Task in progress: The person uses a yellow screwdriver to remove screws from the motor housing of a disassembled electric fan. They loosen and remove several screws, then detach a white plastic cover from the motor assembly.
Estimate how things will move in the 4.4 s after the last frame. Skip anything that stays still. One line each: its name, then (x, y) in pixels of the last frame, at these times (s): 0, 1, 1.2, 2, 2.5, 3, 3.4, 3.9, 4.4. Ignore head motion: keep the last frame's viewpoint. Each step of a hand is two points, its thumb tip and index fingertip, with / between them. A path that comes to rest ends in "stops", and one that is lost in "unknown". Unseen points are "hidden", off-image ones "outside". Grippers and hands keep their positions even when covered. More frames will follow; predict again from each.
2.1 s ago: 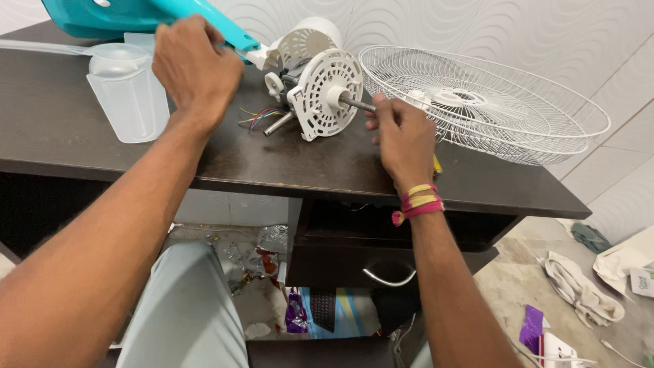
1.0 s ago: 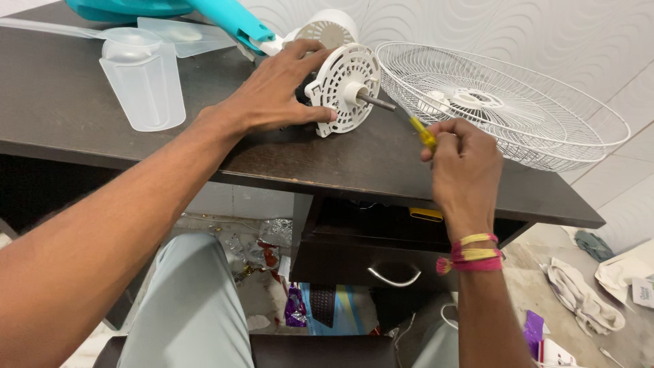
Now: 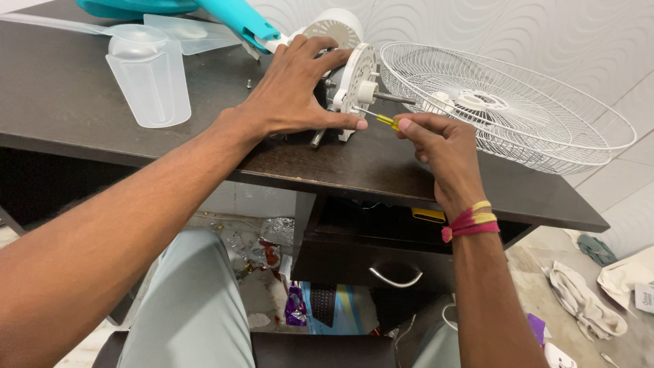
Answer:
yellow screwdriver: (391, 123) (406, 121) (405, 118) (405, 118) (406, 115) (405, 124) stops
left hand: (359, 137)/(343, 54) (353, 145)/(351, 56) stops
right hand: (401, 125)/(399, 122) (417, 104)/(412, 122) (420, 100)/(420, 120) (415, 105)/(420, 129) (409, 107)/(423, 109) (406, 129)/(419, 118) (415, 111)/(423, 115) (421, 109)/(421, 123) (429, 103)/(414, 129)

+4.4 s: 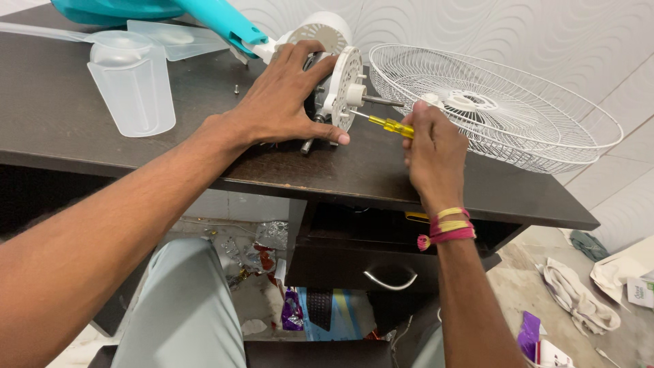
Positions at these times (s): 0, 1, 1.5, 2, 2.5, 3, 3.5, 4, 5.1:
yellow screwdriver: (392, 126) (391, 125) (392, 132) (389, 141) hidden hidden hidden hidden hidden
right hand: (418, 106)/(404, 131) (393, 119)/(401, 124) (385, 139)/(399, 126) (378, 148)/(389, 136) (365, 104)/(364, 118) (352, 109)/(354, 113) (352, 109)/(351, 121) stops

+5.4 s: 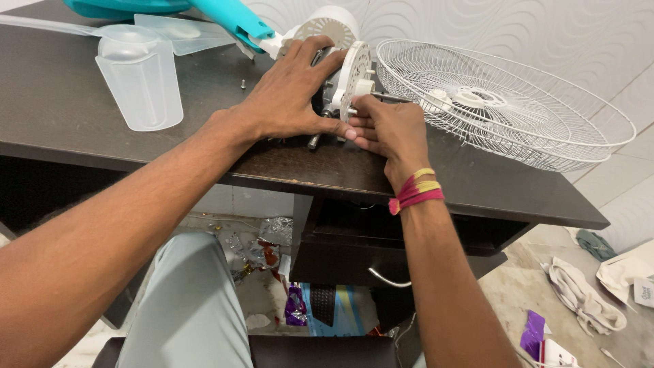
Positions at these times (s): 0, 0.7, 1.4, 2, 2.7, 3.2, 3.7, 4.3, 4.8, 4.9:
right hand: (358, 101)/(355, 111) (355, 98)/(353, 114) (357, 99)/(353, 109) (364, 103)/(356, 111) (363, 100)/(364, 101) (365, 101)/(374, 106) (368, 101)/(394, 100) (364, 97)/(369, 102) (374, 95)/(372, 101) (367, 97)/(375, 101)

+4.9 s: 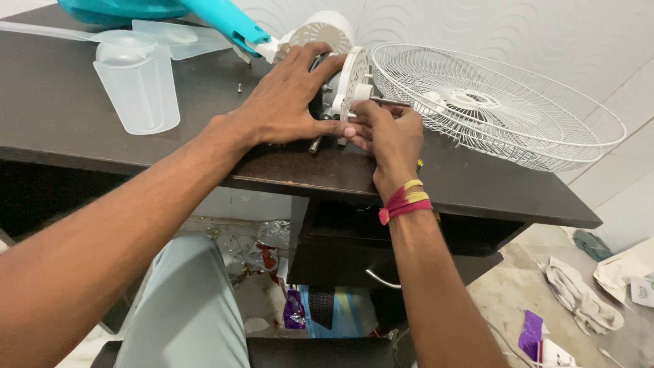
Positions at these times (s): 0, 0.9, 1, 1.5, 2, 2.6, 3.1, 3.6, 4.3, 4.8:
yellow screwdriver: (420, 163) (379, 133) (381, 135) (385, 136) (385, 136) (382, 141) (395, 143) (423, 94) (402, 90) (404, 92)
small metal screw: (350, 114) (360, 93) (360, 93) hidden hidden hidden hidden (232, 83) stops
left hand: (349, 138)/(342, 58) (361, 98)/(347, 84) (359, 97)/(353, 85) (234, 26)/(234, 21) (221, 76)/(225, 71) (223, 68)/(230, 58) (277, 82)/(289, 39) (334, 129)/(337, 51) (345, 134)/(340, 55) (343, 135)/(341, 58)
right hand: (362, 101)/(370, 105) (370, 98)/(394, 89) (367, 97)/(389, 88) (382, 98)/(396, 97) (384, 101)/(398, 100) (392, 107)/(423, 103) (381, 143)/(396, 138) (431, 97)/(429, 93) (410, 83)/(410, 99) (412, 85)/(414, 101)

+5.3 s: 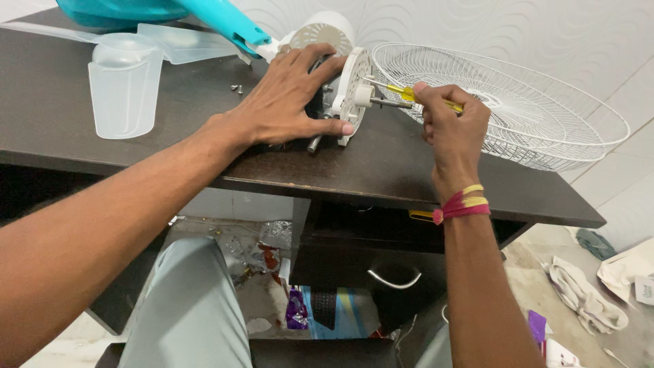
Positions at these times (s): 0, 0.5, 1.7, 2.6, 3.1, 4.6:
yellow screwdriver: (410, 94) (407, 95) (408, 86) (407, 86) (407, 91) (396, 121)
right hand: (418, 87)/(418, 103) (413, 86)/(416, 108) (421, 70)/(422, 85) (417, 81)/(422, 79) (419, 72)/(416, 81) (394, 78)/(395, 86)

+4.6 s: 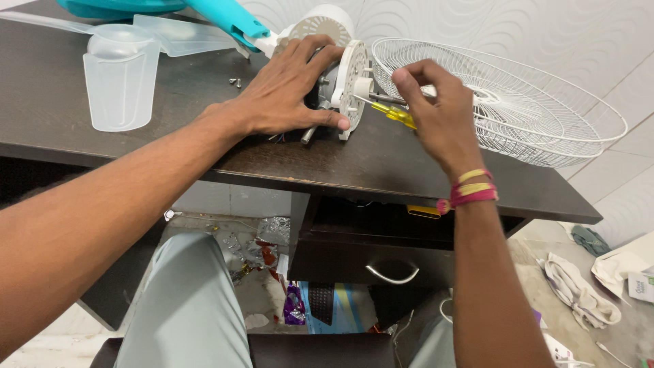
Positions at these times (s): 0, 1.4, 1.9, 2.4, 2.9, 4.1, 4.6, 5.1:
yellow screwdriver: (396, 114) (410, 101) (409, 79) (404, 82) (407, 85) stops
right hand: (394, 71)/(396, 79) (411, 85)/(412, 104) (419, 78)/(411, 75) (411, 80)/(403, 79) (417, 84)/(409, 82) (406, 97)/(407, 84) (400, 83)/(411, 75) (408, 74)/(405, 81)

